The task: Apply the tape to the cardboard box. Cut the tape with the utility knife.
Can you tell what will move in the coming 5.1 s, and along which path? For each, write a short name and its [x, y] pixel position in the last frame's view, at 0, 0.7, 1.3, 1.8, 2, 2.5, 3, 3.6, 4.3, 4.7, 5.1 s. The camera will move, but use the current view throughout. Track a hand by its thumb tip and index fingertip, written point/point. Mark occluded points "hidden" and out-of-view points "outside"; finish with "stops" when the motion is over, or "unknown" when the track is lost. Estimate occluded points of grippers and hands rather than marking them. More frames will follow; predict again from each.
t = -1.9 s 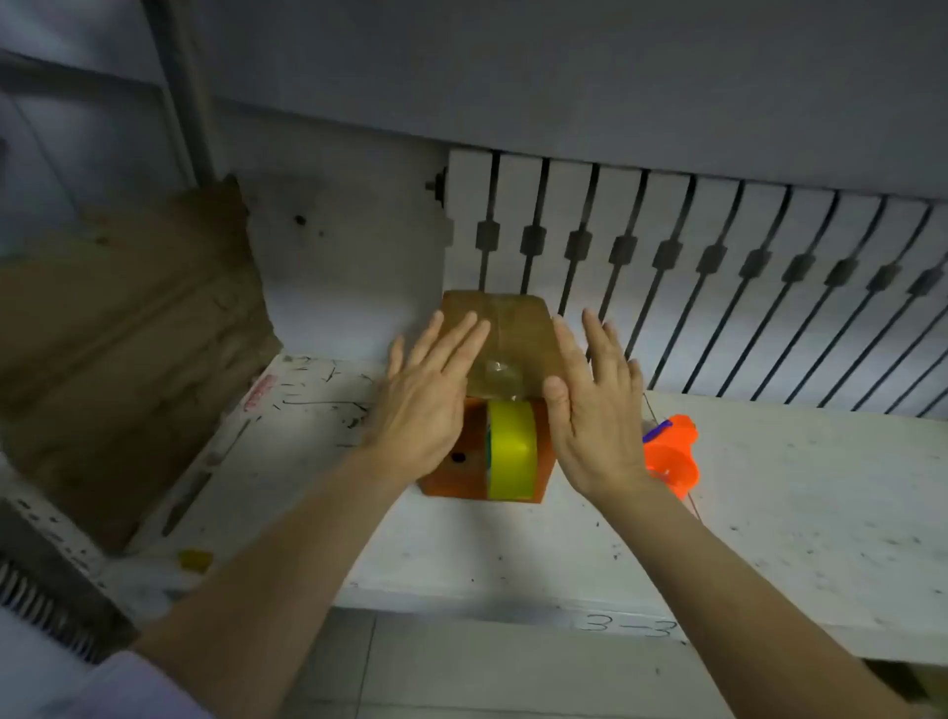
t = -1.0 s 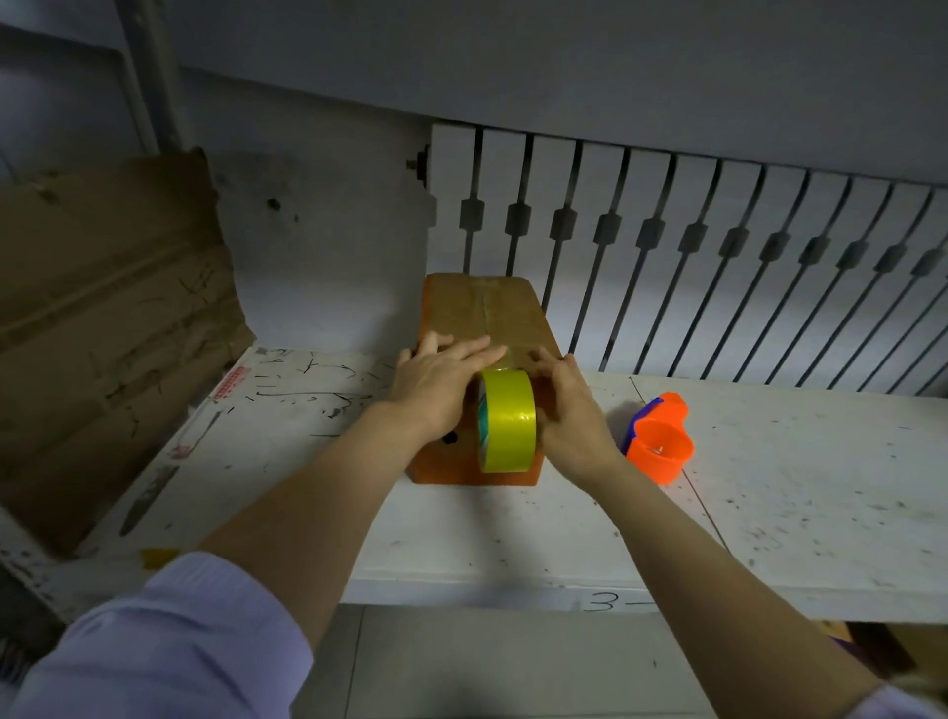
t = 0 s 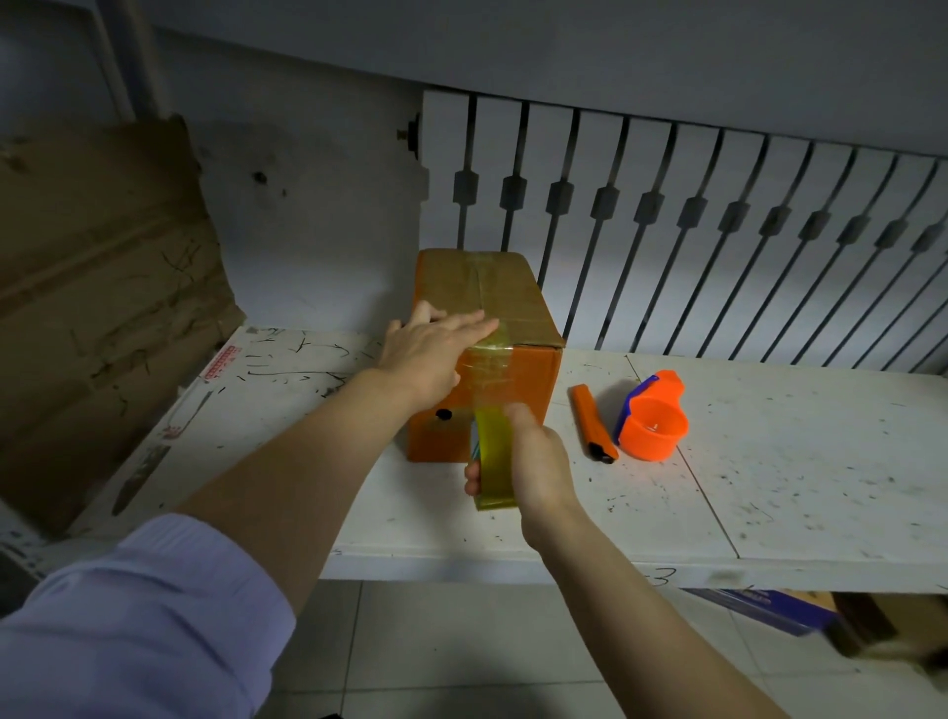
yellow tape roll: [493, 458] [496, 467] [496, 461] [492, 462] [495, 463] [500, 467] [501, 468] [497, 471] [484, 500] stops
orange utility knife: [591, 422] [591, 422] [591, 422] [585, 413] [579, 421] [613, 409] [611, 387] [606, 369] [465, 345] [540, 391] [560, 410]
left hand: [452, 367]/[497, 307] [446, 379]/[429, 343] [499, 417]/[477, 402] [496, 417]/[499, 404] [497, 415]/[500, 404] [502, 404]/[504, 402] [497, 401]/[502, 405] [490, 406]/[492, 411] [503, 435]/[504, 433] [488, 419]/[493, 420] [491, 423]/[495, 427]
right hand: [502, 405]/[483, 421] [500, 421]/[490, 424] [549, 419]/[537, 445] [571, 454]/[585, 411] [573, 461]/[589, 426] [609, 423]/[595, 414] [619, 400]/[601, 403] [601, 376]/[598, 384] [487, 359]/[496, 347] [561, 388]/[554, 359] [571, 391]/[565, 363]

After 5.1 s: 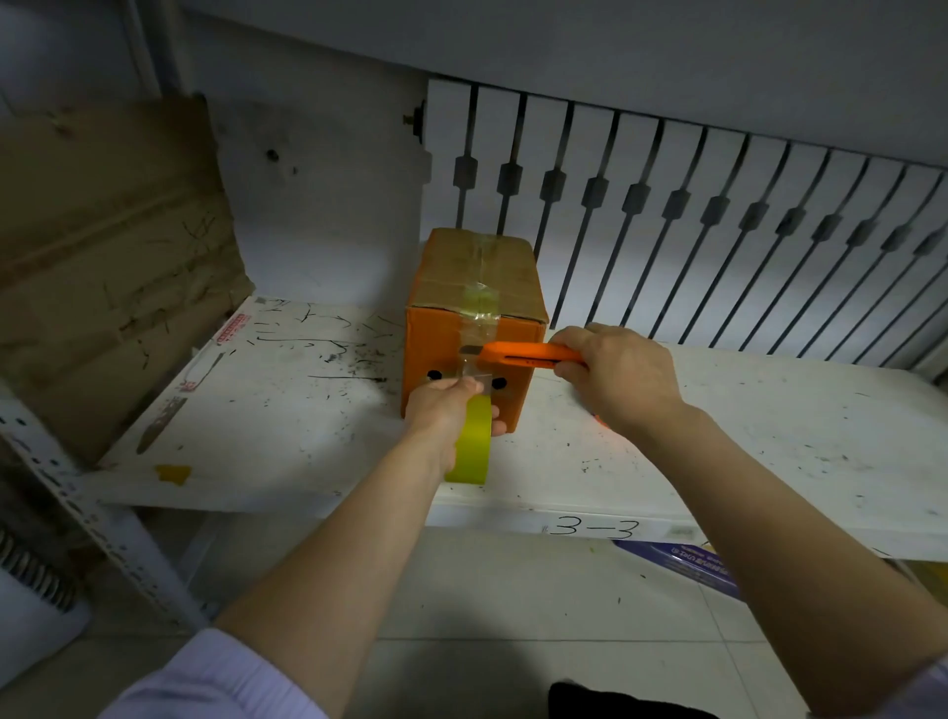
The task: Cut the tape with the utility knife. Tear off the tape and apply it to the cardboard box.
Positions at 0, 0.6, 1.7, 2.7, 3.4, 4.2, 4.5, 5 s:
yellow tape roll: [472, 440] [476, 441] [407, 493] [399, 552] [389, 550] stops
orange utility knife: [530, 354] [531, 358] [479, 461] [480, 448] stops
left hand: [478, 381]/[482, 385] [477, 374]/[483, 383] [420, 440]/[421, 439] [408, 491]/[383, 482] [412, 410]/[415, 412] [470, 335]/[479, 277] [482, 304]/[482, 279] [478, 333]/[478, 276]
right hand: [548, 352]/[545, 330] [548, 349]/[544, 332] [506, 468]/[499, 444] [411, 478]/[409, 480] [441, 380]/[445, 376] [486, 332]/[477, 288] [480, 304]/[472, 293] [478, 332]/[475, 288]

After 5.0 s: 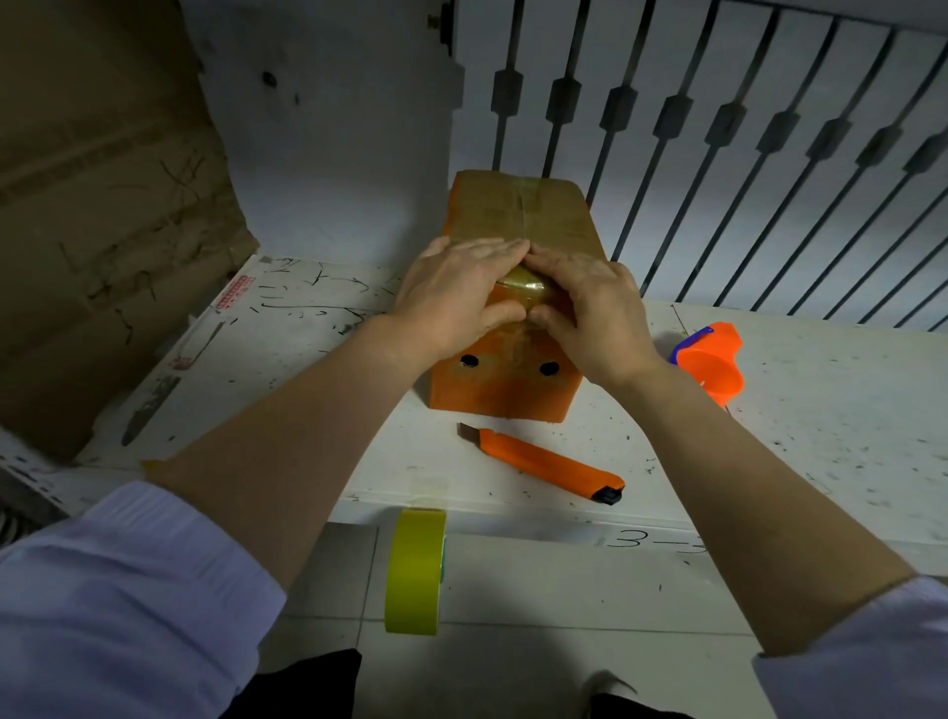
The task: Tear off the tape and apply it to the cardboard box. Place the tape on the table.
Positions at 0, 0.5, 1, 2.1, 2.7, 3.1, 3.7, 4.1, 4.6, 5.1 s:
left hand: [527, 304]/[528, 228] [530, 323]/[526, 226] [491, 344]/[518, 232] [508, 265]/[519, 237] [523, 299]/[520, 233] [519, 329]/[518, 235] [490, 301]/[491, 206] [470, 317]/[448, 211] [379, 469]/[397, 510] [436, 499]/[429, 502]
right hand: [527, 303]/[524, 245] [524, 306]/[525, 248] [507, 327]/[529, 249] [508, 292]/[527, 248] [542, 326]/[530, 250] [532, 337]/[530, 250] [528, 313]/[566, 231] [563, 333]/[609, 234] [496, 471]/[472, 470] [456, 482]/[438, 480]

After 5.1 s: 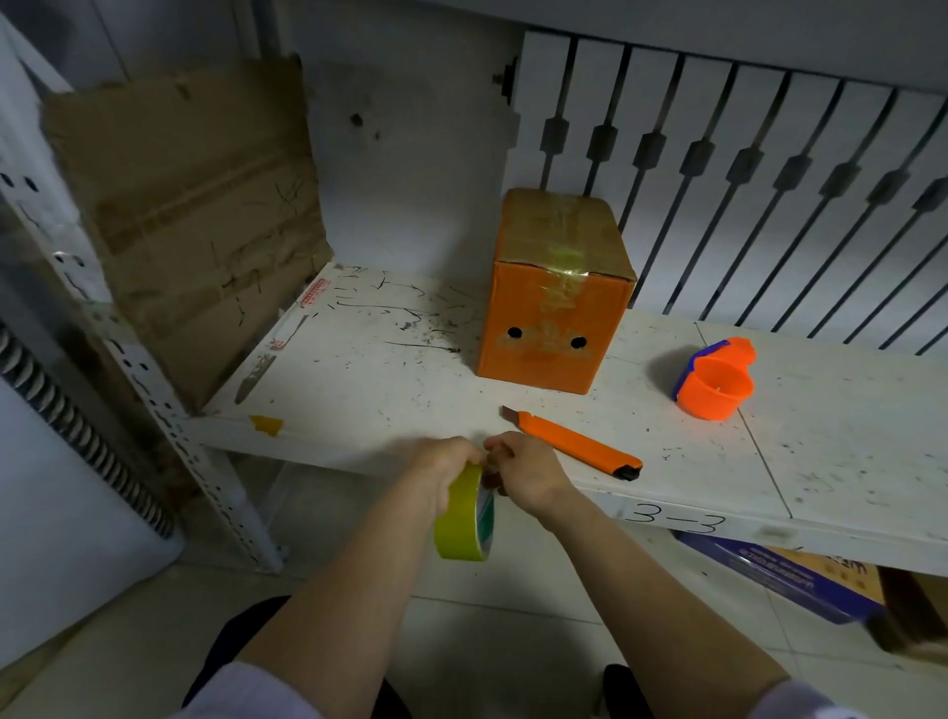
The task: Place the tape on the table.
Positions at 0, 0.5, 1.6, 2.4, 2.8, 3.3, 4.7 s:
yellow tape roll: [465, 514] [477, 513] [484, 471] [537, 436] [553, 439] [535, 441] [533, 447]
left hand: [482, 461]/[476, 463] [474, 463]/[473, 471] [498, 422]/[491, 413] [525, 361]/[532, 331] [534, 354]/[528, 317] [523, 350]/[521, 318] [515, 339]/[523, 353]
right hand: [499, 449]/[483, 449] [493, 453]/[483, 465] [503, 408]/[493, 403] [547, 341]/[531, 344] [558, 340]/[552, 339] [549, 337]/[552, 349] [511, 372]/[524, 302]

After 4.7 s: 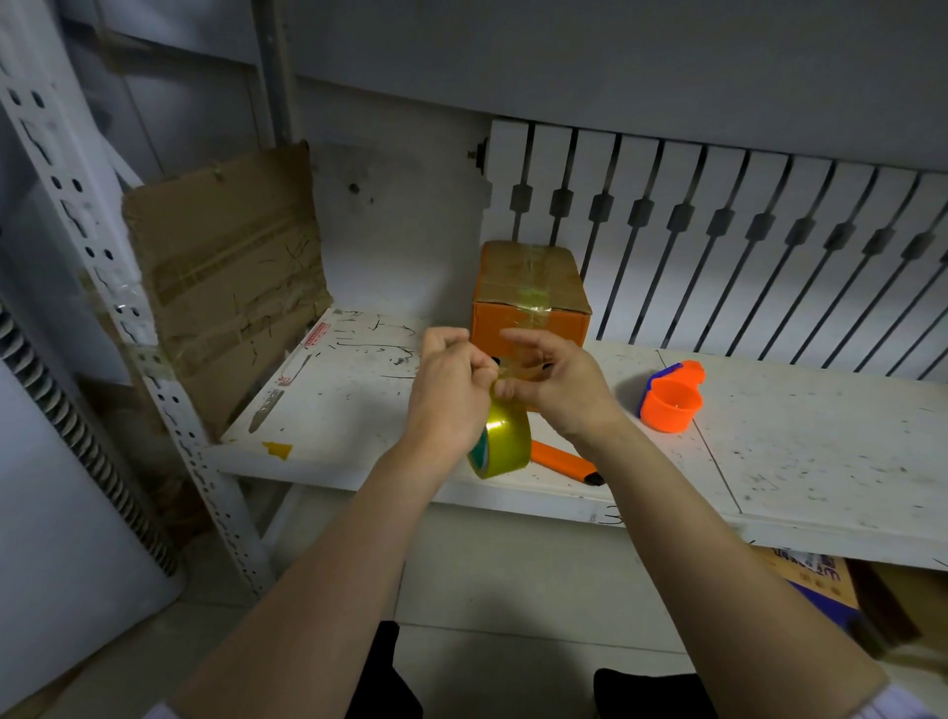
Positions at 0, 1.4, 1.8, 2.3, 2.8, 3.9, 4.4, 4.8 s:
yellow tape roll: [501, 437] [515, 420] [555, 421] [696, 382] [741, 424] [733, 429] stops
orange utility knife: [557, 460] [557, 460] [557, 460] [557, 460] [557, 460] [548, 444] [579, 439] [595, 444]
left hand: [487, 360]/[494, 371] [535, 403]/[526, 389] [569, 417]/[555, 394] [616, 398]/[613, 387] [618, 407]/[621, 403] [520, 433]/[526, 431] [538, 452]/[546, 450] [535, 471]/[536, 467]
right hand: [485, 385]/[493, 332] [528, 356]/[534, 373] [574, 367]/[583, 381] [687, 377]/[685, 389] [731, 431]/[724, 437] [572, 467]/[571, 459] [580, 442]/[579, 470] [595, 456]/[593, 467]

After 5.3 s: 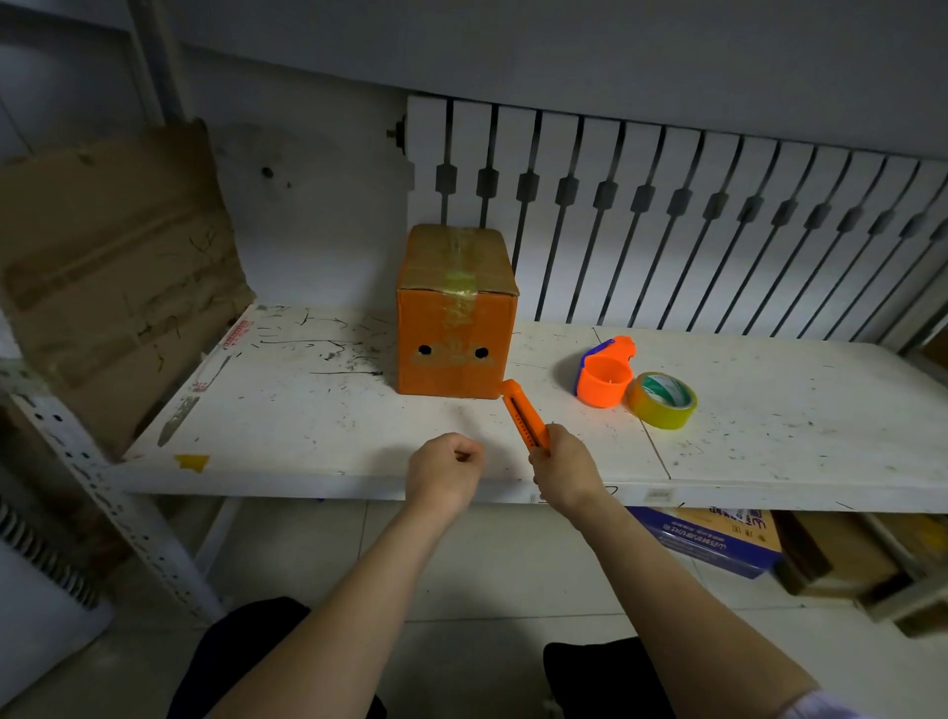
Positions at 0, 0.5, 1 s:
orange utility knife: [529, 424] [547, 382] [542, 364]
left hand: [474, 451]/[482, 446] [472, 412]/[478, 412] [483, 397]/[488, 395]
right hand: [535, 445]/[534, 443] [558, 408]/[557, 371] [552, 390]/[546, 356]

